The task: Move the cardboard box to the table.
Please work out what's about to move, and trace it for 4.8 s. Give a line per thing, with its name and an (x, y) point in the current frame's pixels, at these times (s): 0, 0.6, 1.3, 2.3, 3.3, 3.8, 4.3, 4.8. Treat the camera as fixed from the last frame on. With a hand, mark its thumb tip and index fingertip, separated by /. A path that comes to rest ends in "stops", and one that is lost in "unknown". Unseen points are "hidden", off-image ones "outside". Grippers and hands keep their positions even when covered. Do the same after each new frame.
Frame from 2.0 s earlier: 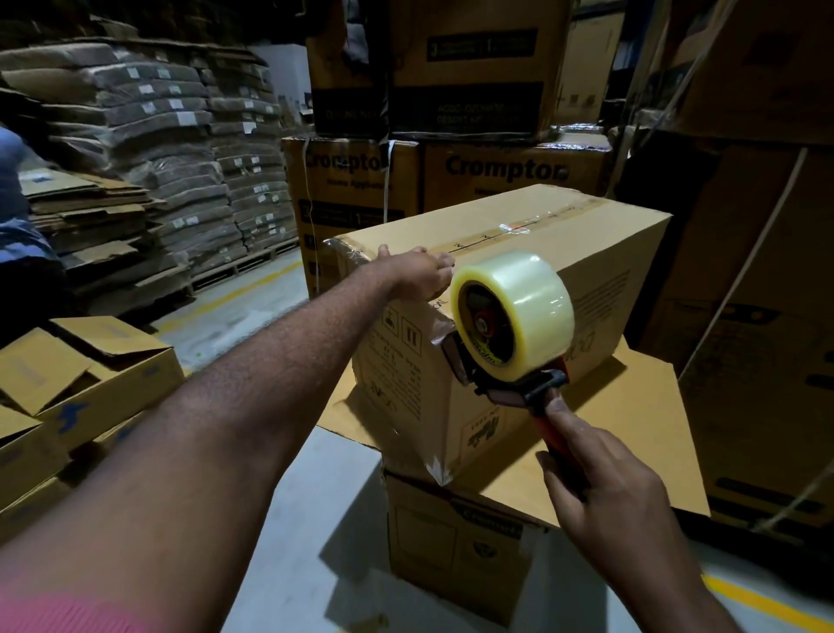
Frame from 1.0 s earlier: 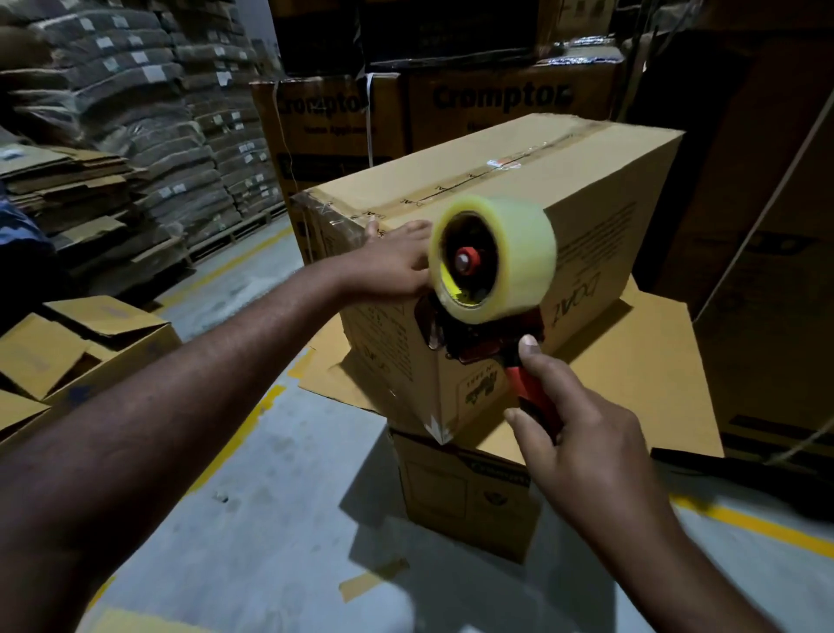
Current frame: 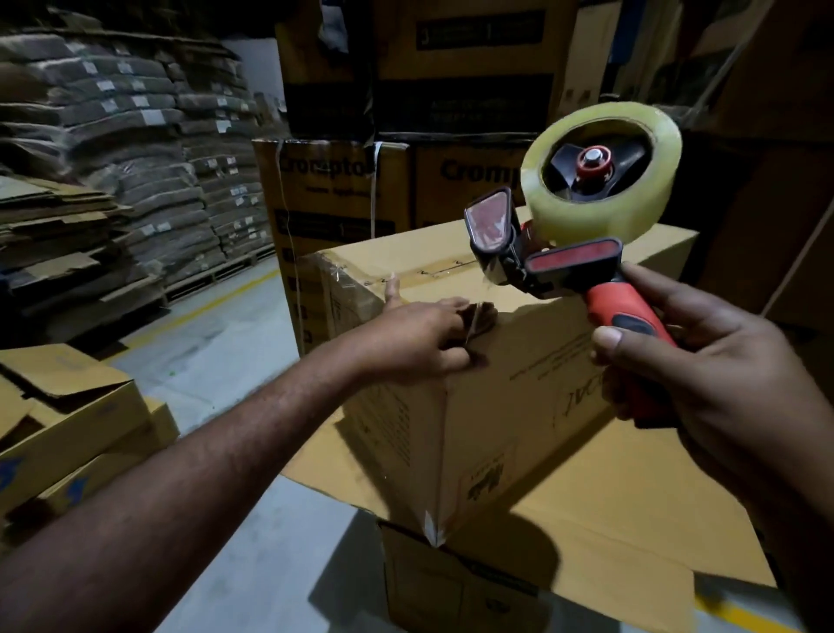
red-handled tape dispenser: (584, 248) (480, 216) (448, 232) (436, 227) (438, 231) (438, 228) (464, 200) (453, 192)
left hand: (475, 354)/(469, 345) (433, 360)/(417, 318) (344, 337)/(338, 313) (337, 278)/(333, 285) (324, 266)/(304, 237) (326, 240)/(324, 245) (335, 245)/(340, 246) (405, 270)/(372, 270)
right hand: (607, 345)/(618, 253) (480, 255)/(497, 217) (458, 267)/(462, 229) (447, 274)/(461, 225) (446, 277)/(460, 231) (446, 274)/(458, 229) (460, 247)/(481, 206) (443, 247)/(473, 206)

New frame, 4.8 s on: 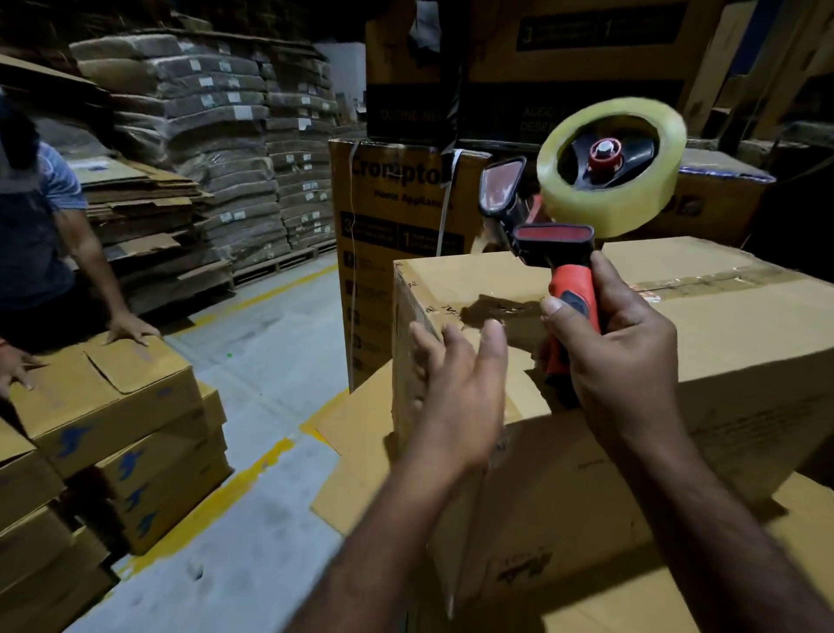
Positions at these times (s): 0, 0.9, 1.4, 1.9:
large boAt cardboard box: (573, 424) (559, 445) (495, 413) (495, 413)
red-handled tape dispenser: (573, 228) (689, 242) outside outside
left hand: (497, 325)/(448, 309) (303, 274)/(326, 308) (730, 273)/(779, 430) outside
right hand: (551, 300)/(596, 247) (665, 333)/(715, 267) outside outside

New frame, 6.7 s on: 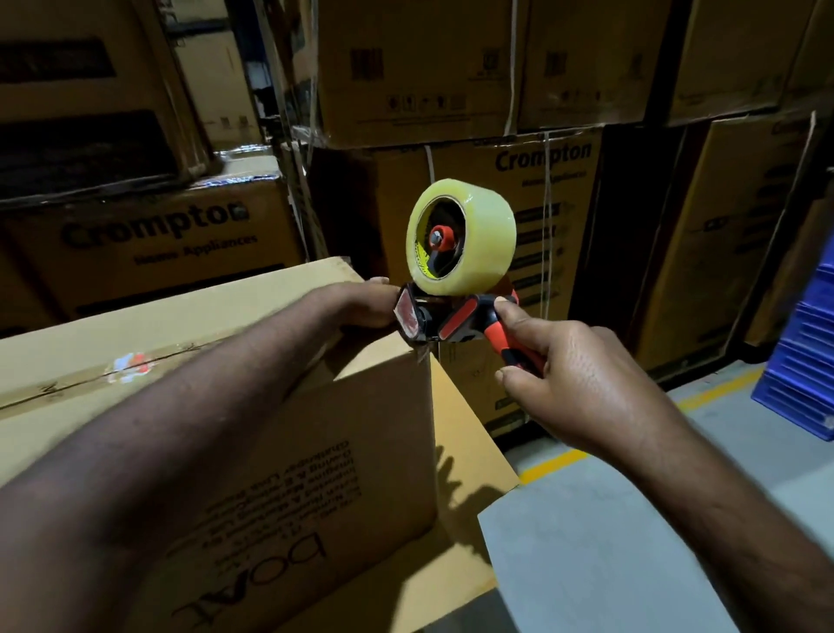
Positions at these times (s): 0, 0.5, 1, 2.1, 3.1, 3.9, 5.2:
red-handled tape dispenser: (459, 294) (483, 334) (489, 367) (481, 369) (479, 371) (420, 362) (353, 434)
right hand: (505, 368)/(499, 290) (515, 426)/(518, 338) (514, 471)/(526, 378) (507, 480)/(513, 393) (515, 471)/(518, 393) (431, 433)/(451, 373) (347, 413)/(364, 417)

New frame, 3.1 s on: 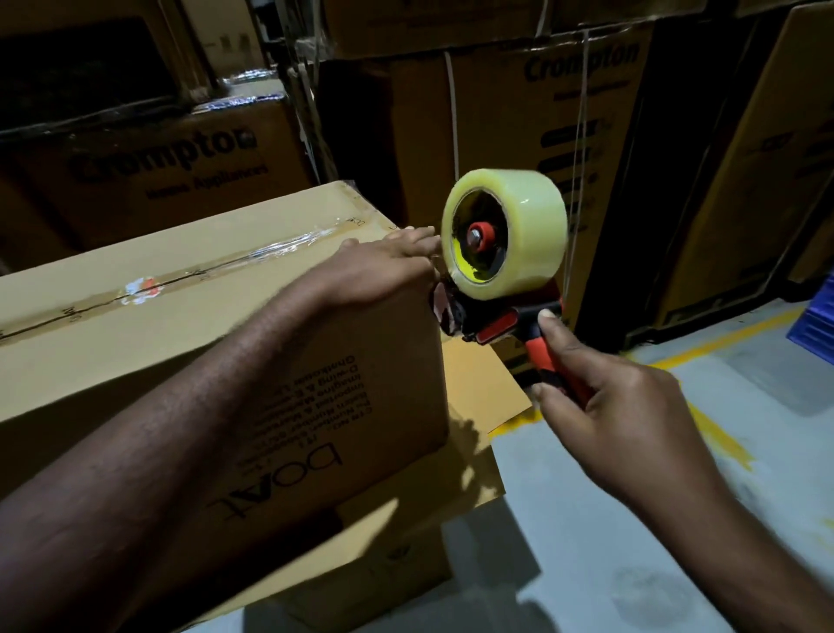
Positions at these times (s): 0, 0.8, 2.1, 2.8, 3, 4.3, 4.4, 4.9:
red-handled tape dispenser: (502, 287) (442, 282) (376, 364) (384, 354) stops
left hand: (444, 262)/(447, 235) (355, 274)/(359, 248) (292, 296)/(274, 272) (286, 349)/(253, 248) (246, 271)/(242, 228) (280, 207)/(280, 208) (279, 208)/(277, 211) (289, 204)/(284, 216)
right hand: (537, 389)/(544, 310) (450, 354)/(471, 295) (367, 343)/(384, 348) (221, 289)/(246, 242) (240, 316)/(261, 253) (252, 299)/(253, 264) (241, 291)/(250, 251) (197, 304)/(241, 239)

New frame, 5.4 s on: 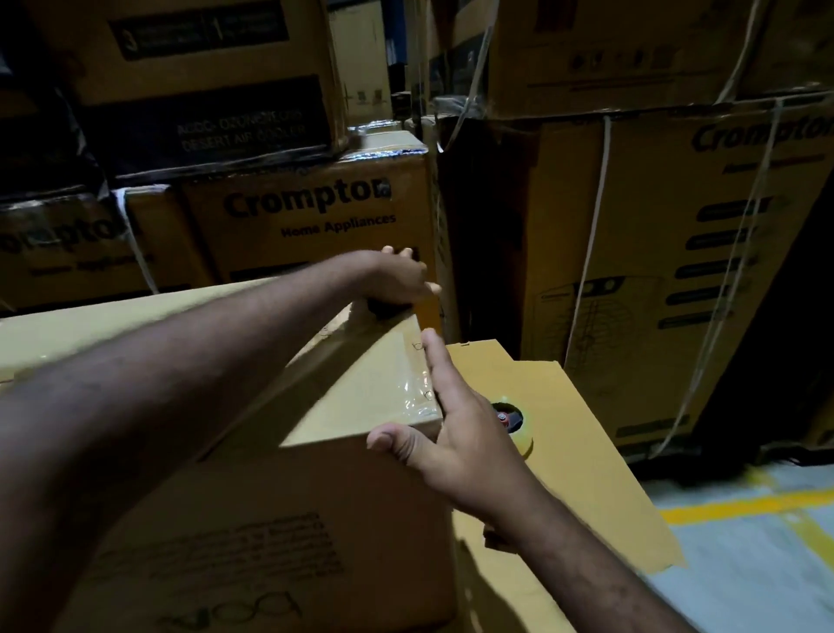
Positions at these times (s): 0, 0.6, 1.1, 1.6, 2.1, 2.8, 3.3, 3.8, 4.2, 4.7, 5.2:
large boAt cardboard box: (235, 463) (244, 484) (269, 495) (300, 484) (285, 493) (466, 291) outside hidden hidden outside outside
left hand: (435, 289)/(420, 267) (415, 292)/(383, 281) (497, 395)/(389, 360) (315, 480)/(159, 441) (175, 527)/(112, 517) outside unknown
right hand: (368, 435)/(429, 320) (444, 278)/(437, 262) (385, 284)/(403, 245) (358, 300)/(370, 300) (373, 307)/(365, 306) (644, 99)/(607, 83) unknown

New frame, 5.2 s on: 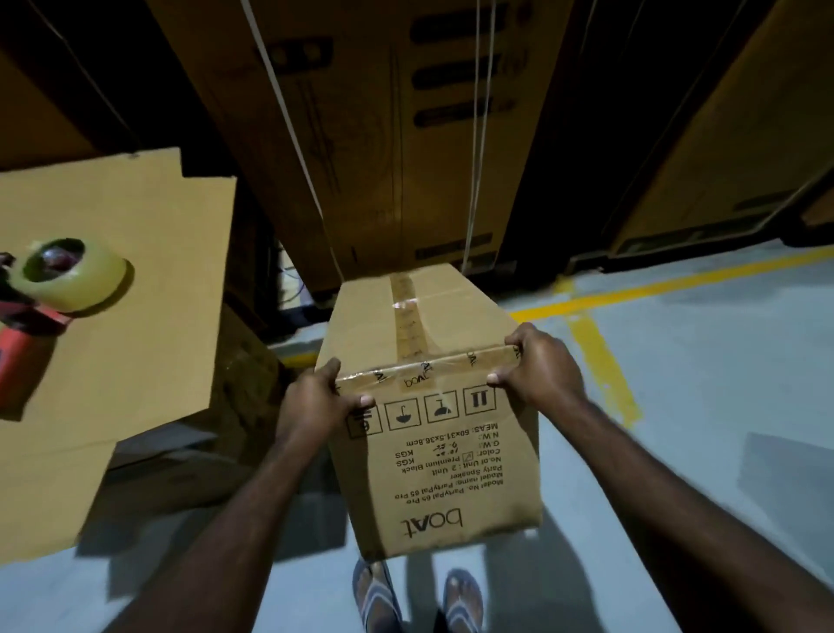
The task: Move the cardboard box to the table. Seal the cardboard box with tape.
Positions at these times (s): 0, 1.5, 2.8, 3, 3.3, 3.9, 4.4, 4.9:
large boAt cardboard box: (427, 398) (388, 370) hidden hidden hidden hidden hidden hidden
left hand: (370, 398)/(339, 364) (395, 429)/(380, 408) unknown
right hand: (484, 376)/(508, 341) (401, 415)/(406, 388) unknown

